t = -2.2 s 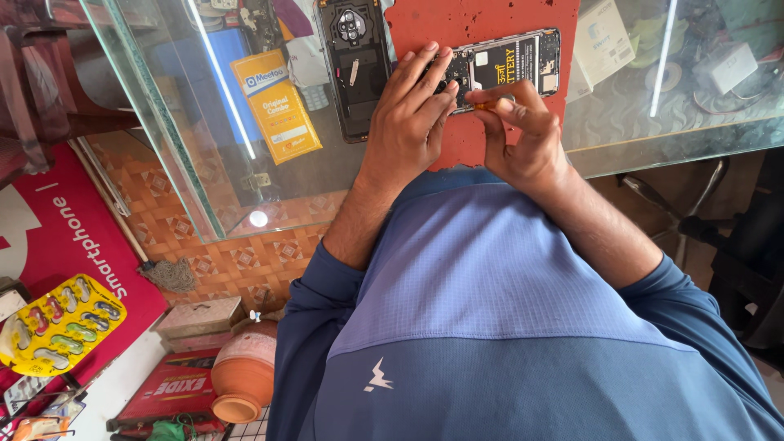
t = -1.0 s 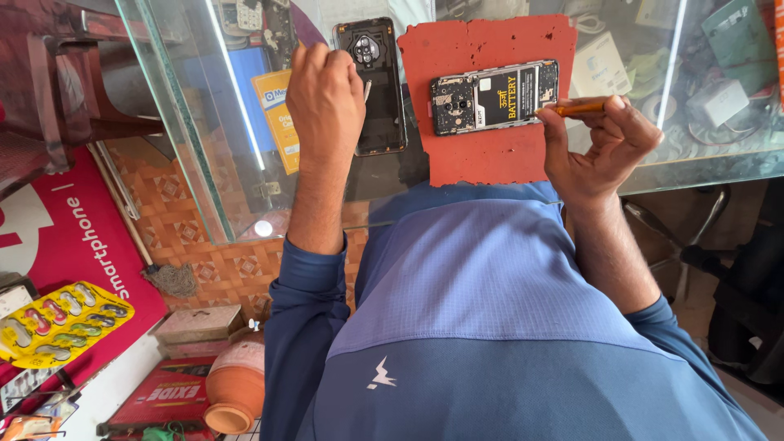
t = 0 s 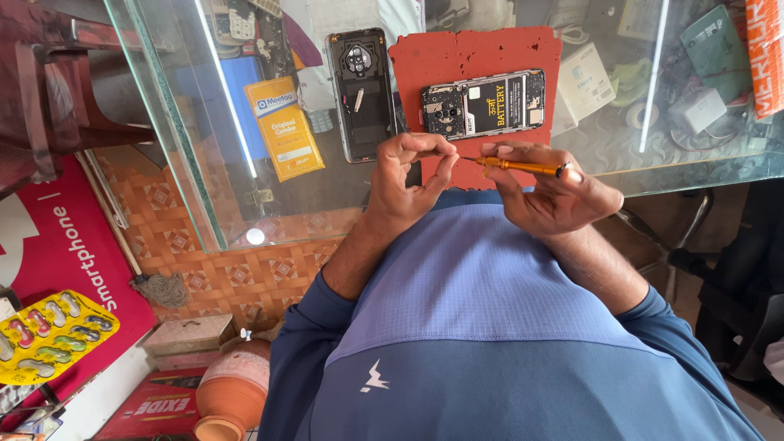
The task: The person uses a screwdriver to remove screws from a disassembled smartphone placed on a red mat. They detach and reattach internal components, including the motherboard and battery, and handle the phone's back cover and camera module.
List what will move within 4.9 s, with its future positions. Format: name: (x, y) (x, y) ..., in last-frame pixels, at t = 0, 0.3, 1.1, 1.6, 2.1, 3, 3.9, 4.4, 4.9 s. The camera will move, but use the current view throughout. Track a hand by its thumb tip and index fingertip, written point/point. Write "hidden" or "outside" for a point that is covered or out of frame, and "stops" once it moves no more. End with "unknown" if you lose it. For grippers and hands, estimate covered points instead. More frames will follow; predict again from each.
orange precision screwdriver: (519, 165) (518, 171) (472, 165) (439, 95) (441, 93) (433, 89) (431, 90) (431, 92) (494, 86)
left hand: (451, 160)/(421, 138) (455, 166)/(423, 149) (447, 158)/(413, 149) (415, 120)/(401, 88) (413, 120)/(399, 93) (440, 140)/(429, 117) (437, 139)/(430, 114) (434, 143)/(429, 120) (371, 125)/(368, 116)
right hand: (494, 170)/(567, 168) (492, 177)/(561, 178) (460, 167)/(491, 164) (451, 100)/(453, 84) (437, 99)/(448, 85) (424, 101)/(443, 74) (427, 97)/(444, 74) (430, 107)/(444, 82) (475, 98)/(510, 83)

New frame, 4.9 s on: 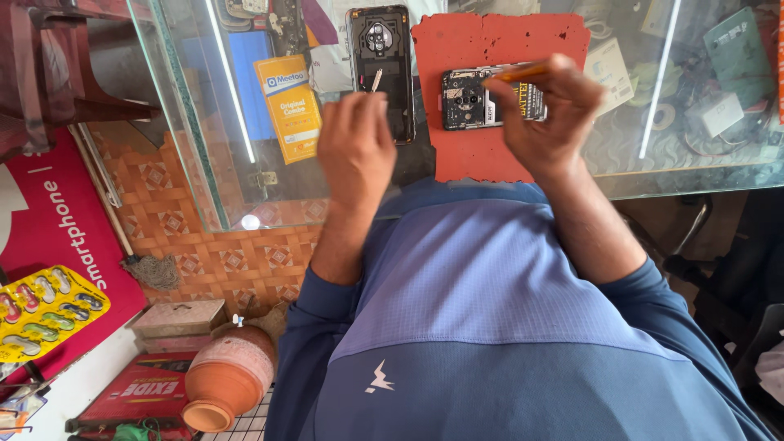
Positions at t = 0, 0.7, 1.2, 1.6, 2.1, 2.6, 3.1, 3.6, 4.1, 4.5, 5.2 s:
orange precision screwdriver: (521, 72) (608, 99) (575, 126) (524, 160) (521, 166) (490, 159) (469, 99) (468, 99) (461, 99) (466, 93) (456, 93)
left hand: (385, 108)/(383, 98) (373, 89)/(364, 87) (394, 118)/(376, 111) (460, 161)/(429, 144) (467, 164)/(436, 148) (457, 156)/(426, 143) (436, 132)/(422, 107) (432, 137)/(422, 107) (431, 139)/(422, 112) (429, 118)/(406, 102) (417, 115)/(398, 93)
right hand: (497, 85)/(540, 69) (571, 107)/(661, 93) (544, 135)/(628, 125) (504, 169)/(574, 159) (496, 173)/(561, 169) (480, 164)/(511, 155) (473, 109)/(489, 91) (471, 108)/(486, 88) (460, 105)/(480, 90) (441, 104)/(478, 80) (446, 105)/(474, 87)

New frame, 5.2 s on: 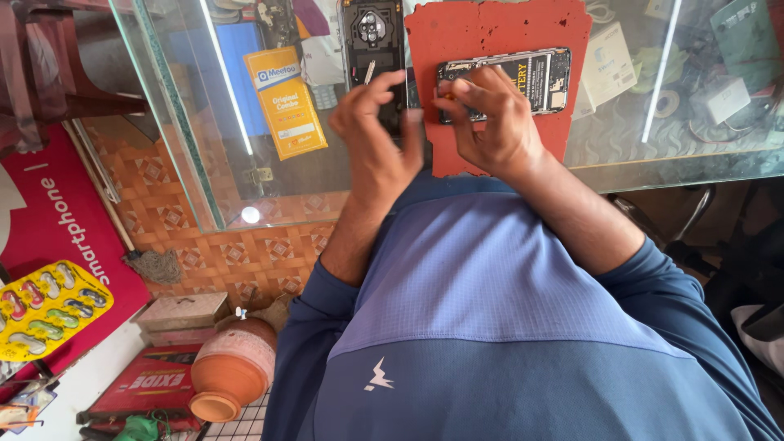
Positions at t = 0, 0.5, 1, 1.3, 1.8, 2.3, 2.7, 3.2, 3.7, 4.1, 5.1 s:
orange precision screwdriver: (447, 89) (442, 91) (456, 91) (558, 51) (547, 102) (475, 99) (481, 61) (479, 64) (473, 71) (580, 69) (572, 132)
small silver metal bracket: (369, 72) (369, 72) (369, 72) (372, 72) (414, 82) (454, 91) hidden hidden hidden hidden hidden
left hand: (409, 112)/(387, 91) (357, 87)/(353, 78) (351, 78)/(347, 79) (376, 78)/(365, 82) (408, 98)/(397, 79) (441, 95)/(447, 80) (403, 91)/(400, 78) (398, 96)/(401, 81) (355, 82)/(353, 74) (358, 86)/(355, 86) (462, 133)/(434, 116)
right hand: (438, 102)/(464, 83) (444, 106)/(459, 81) (447, 100)/(465, 83) (530, 71)/(603, 38) (518, 105)/(522, 98) (465, 102)/(471, 87) (468, 73)/(473, 58) (474, 80)/(471, 63) (478, 80)/(472, 64) (575, 73)/(574, 77) (546, 133)/(630, 119)

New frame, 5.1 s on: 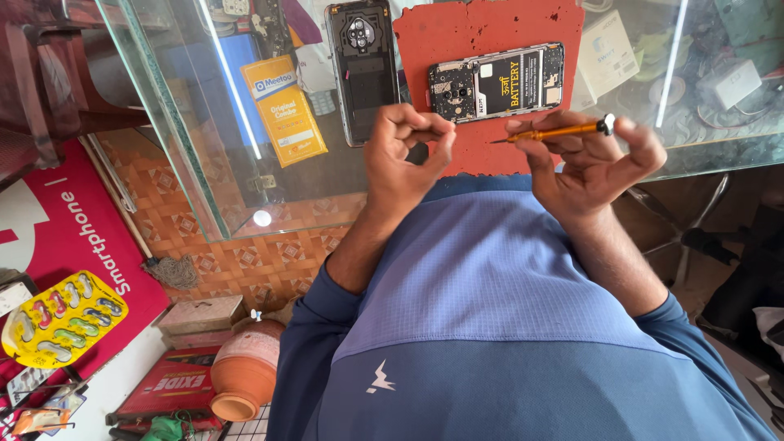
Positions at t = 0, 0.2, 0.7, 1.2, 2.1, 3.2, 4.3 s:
orange precision screwdriver: (557, 131) (553, 144) (542, 159) (521, 166) (491, 51) stops
left hand: (452, 135)/(422, 120) (472, 148)/(448, 140) (481, 158)/(451, 164) (480, 154)/(453, 160) (441, 84)/(456, 48) (439, 100)/(454, 63) (444, 103)/(456, 66)
right hand: (533, 133)/(613, 117) (526, 144)/(601, 148) (512, 160)/(581, 167) (496, 160)/(547, 174) (489, 64)/(516, 43) stops

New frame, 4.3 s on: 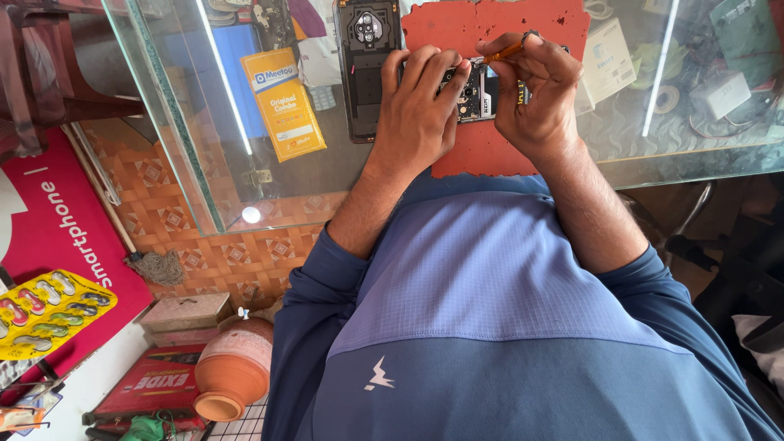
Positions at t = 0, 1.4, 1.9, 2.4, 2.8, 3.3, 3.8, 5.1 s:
orange precision screwdriver: (503, 51) (491, 54) (504, 54) (502, 54) (497, 44) (504, 49) (721, 72) (537, 169)
left hand: (450, 101)/(465, 64) (452, 98)/(466, 64) (453, 99)/(468, 64) (453, 100)/(467, 69) (451, 98)/(468, 64) (454, 99)/(469, 64) (521, 151)/(514, 151) (478, 158)/(444, 137)
right hand: (502, 62)/(531, 45) (486, 65)/(519, 44) (478, 61)/(528, 38) (475, 60)/(518, 35) (479, 61)/(517, 39) (491, 54)/(537, 31) (671, 71)/outside (503, 168)/(581, 178)

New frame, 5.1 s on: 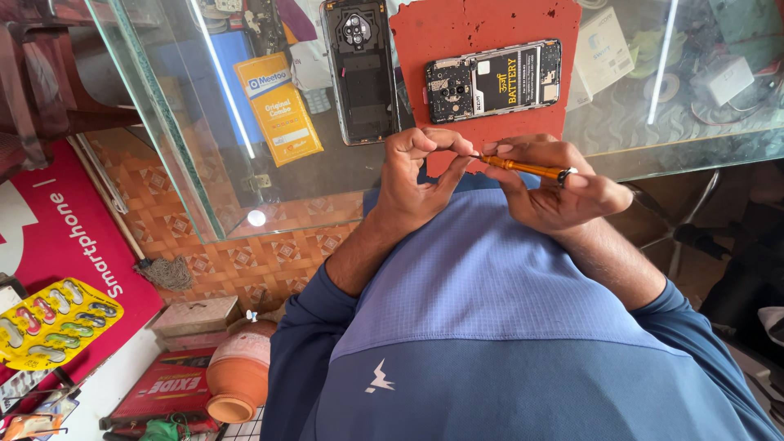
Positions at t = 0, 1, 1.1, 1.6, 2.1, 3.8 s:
orange precision screwdriver: (524, 168) (482, 65) (467, 53) (453, 55) (437, 52) (548, 31)
left hand: (469, 158)/(432, 139) (441, 96)/(418, 59) (429, 90)/(414, 47) (421, 93)/(409, 56) (455, 114)/(403, 67) (455, 124)/(412, 86)
right hand: (492, 168)/(567, 176) (479, 74)/(509, 60) (472, 65)/(496, 48) (460, 63)/(479, 42) (440, 69)/(462, 45) (525, 55)/(581, 8)

